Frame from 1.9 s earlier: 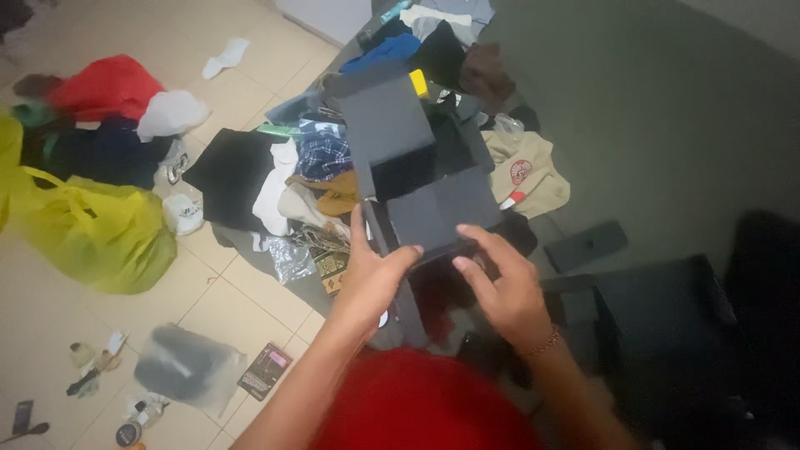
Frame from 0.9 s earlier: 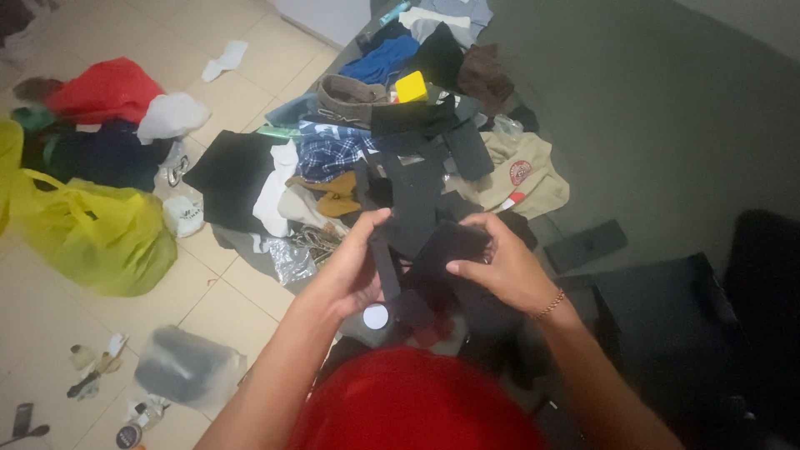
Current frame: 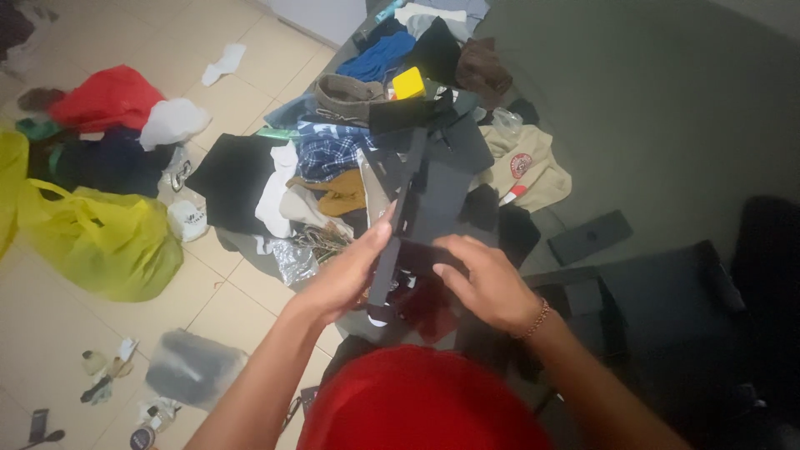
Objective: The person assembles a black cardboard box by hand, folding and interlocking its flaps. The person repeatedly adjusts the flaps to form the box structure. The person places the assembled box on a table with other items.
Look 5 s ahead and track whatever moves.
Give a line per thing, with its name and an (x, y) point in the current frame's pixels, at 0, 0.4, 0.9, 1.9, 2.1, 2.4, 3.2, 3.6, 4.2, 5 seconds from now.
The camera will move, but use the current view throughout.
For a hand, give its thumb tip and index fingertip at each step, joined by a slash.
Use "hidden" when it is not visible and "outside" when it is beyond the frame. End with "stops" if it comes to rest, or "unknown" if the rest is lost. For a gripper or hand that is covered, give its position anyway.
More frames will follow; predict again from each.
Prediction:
black cardboard box: (425, 228) (439, 214) (442, 209) (436, 238) (425, 250) (421, 248) (407, 274) (396, 255) (403, 248) (392, 246)
left hand: (383, 225)/(394, 201) (398, 289)/(392, 199) (413, 277)/(394, 189) (376, 201)/(383, 198) (394, 218)/(389, 187) (424, 258)/(368, 186) (411, 269)/(385, 198) (333, 225)/(377, 209) (389, 242)/(390, 199) (345, 212)/(354, 212)
right hand: (438, 269)/(434, 249) (439, 265)/(432, 242) (440, 261)/(427, 243) (397, 298)/(401, 245) (432, 262)/(422, 233) (469, 234)/(430, 225) (418, 252)/(408, 225) (425, 249)/(424, 200) (437, 236)/(434, 197) (422, 277)/(425, 209)

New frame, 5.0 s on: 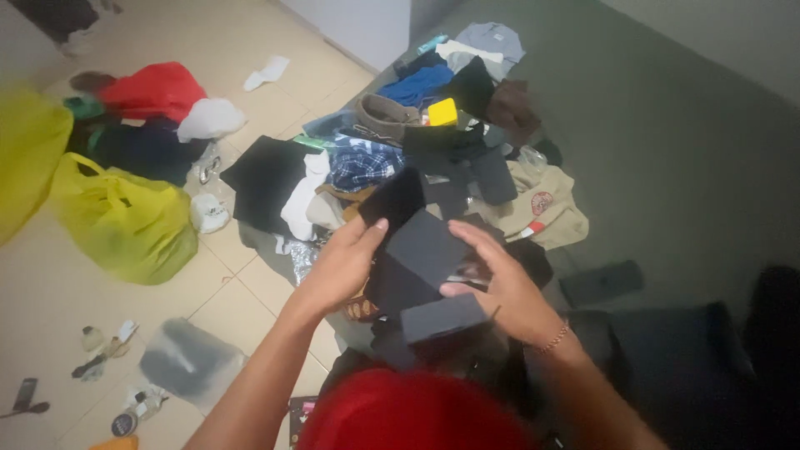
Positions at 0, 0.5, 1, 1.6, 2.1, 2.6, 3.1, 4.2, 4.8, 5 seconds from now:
black cardboard box: (419, 260) (415, 265) (441, 244) (444, 228) (440, 228) (442, 227) (439, 226) (437, 222) (433, 220) (438, 216)
left hand: (381, 221)/(386, 223) (372, 210)/(378, 233) (375, 219)/(376, 236) (378, 227)/(383, 244) (376, 223)/(387, 234) (377, 256)/(401, 210) (359, 228)/(371, 209) (398, 215)/(394, 198) (412, 214)/(373, 182) (400, 204)/(385, 186)
right hand: (444, 294)/(452, 230) (463, 255)/(457, 237) (481, 233)/(469, 254) (475, 226)/(450, 231) (461, 229)/(451, 256) (476, 220)/(469, 238) (473, 217)/(461, 231) (446, 231)/(427, 258) (438, 243)/(431, 274) (453, 220)/(431, 240)

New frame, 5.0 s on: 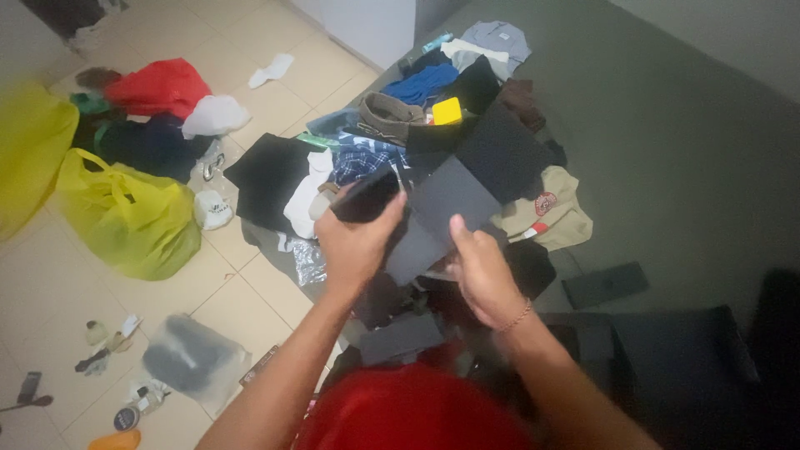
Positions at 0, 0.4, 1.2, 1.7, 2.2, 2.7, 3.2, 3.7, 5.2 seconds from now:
black cardboard box: (440, 215) (446, 246) (446, 236) (444, 202) (464, 217) (453, 244) (456, 249) (456, 251) (446, 265)
left hand: (403, 202)/(388, 184) (382, 157)/(435, 165) (399, 199)/(414, 201) (437, 223)/(434, 212) (443, 236)/(454, 224) (345, 209)/(408, 232) (431, 256)/(410, 228) (432, 252)/(417, 224) (417, 256)/(403, 241)
right hand: (455, 219)/(433, 240) (482, 191)/(450, 193) (535, 216)/(515, 211) (457, 238)/(462, 213) (487, 240)/(476, 227) (504, 252)/(488, 237) (485, 255)/(477, 235) (499, 235)/(470, 231) (481, 252)/(472, 238)

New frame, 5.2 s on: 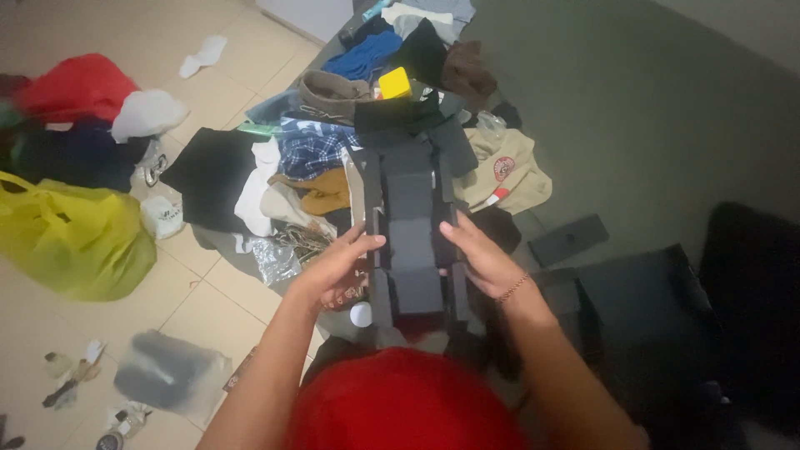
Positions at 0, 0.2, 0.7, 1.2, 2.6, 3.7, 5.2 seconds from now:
left hand: (381, 238)/(367, 223) (378, 239)/(382, 237) (386, 244)/(396, 253) (364, 224)/(377, 241) (370, 236)/(374, 249) (379, 244)/(379, 247) (385, 255)/(389, 250)
right hand: (444, 224)/(436, 210) (439, 222)/(426, 221) (425, 230)/(417, 244) (436, 271)/(417, 245) (402, 298)/(415, 264) (422, 309)/(424, 268) (434, 278)/(436, 272)

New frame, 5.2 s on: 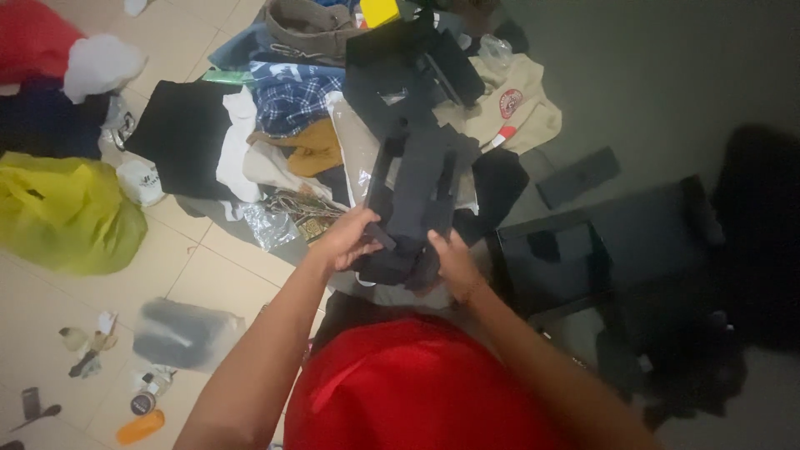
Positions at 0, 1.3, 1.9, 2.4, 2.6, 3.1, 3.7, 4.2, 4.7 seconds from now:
black cardboard box: (415, 204) (399, 190) (397, 199) (401, 194) (407, 194) (402, 215) (337, 279) (286, 358) (285, 423)
left hand: (377, 216)/(382, 210) (379, 191)/(361, 169) (377, 188)/(369, 193) (383, 186)/(364, 194) (391, 186)/(351, 183) (386, 190)/(378, 179) (280, 243)/(275, 219) (218, 343)/(210, 310) (214, 423)/(209, 379)
right hand: (432, 236)/(433, 228) (414, 242)/(428, 194) (412, 191)/(437, 165) (418, 199)/(432, 171) (418, 200)/(433, 170) (421, 190)/(417, 174) (344, 244)/(352, 183) (265, 320)/(269, 261) (274, 378)/(293, 304)

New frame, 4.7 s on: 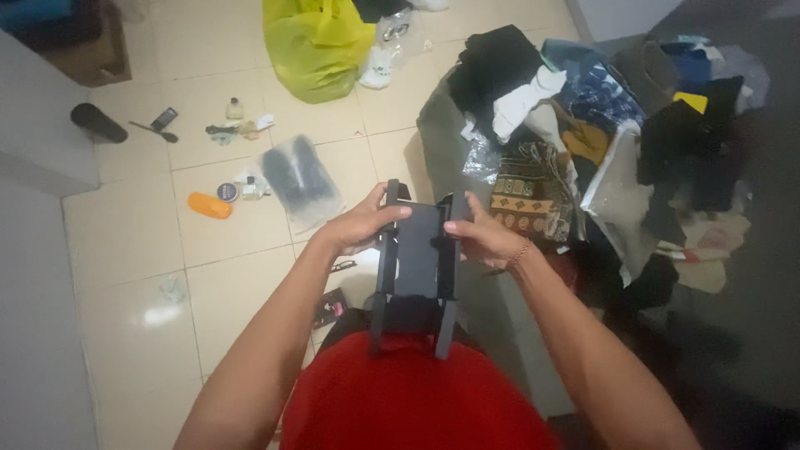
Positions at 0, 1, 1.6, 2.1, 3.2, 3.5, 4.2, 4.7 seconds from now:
black cardboard box: (415, 262) (429, 292) (486, 305) (503, 307) (499, 291) (505, 286) (510, 290) (500, 291)
left hand: (407, 211)/(392, 186) (424, 227)/(423, 210) (485, 327)/(452, 261) (500, 322)/(479, 270) (461, 276)/(469, 248) (472, 274)/(481, 256) (484, 245)/(470, 248) (485, 247)/(491, 262)
right hand: (448, 225)/(473, 196) (477, 238)/(466, 215) (542, 263)/(524, 239) (567, 266)/(543, 236) (604, 223)/(558, 240) (571, 216)/(559, 226) (571, 232)/(548, 235) (596, 247)/(560, 242)

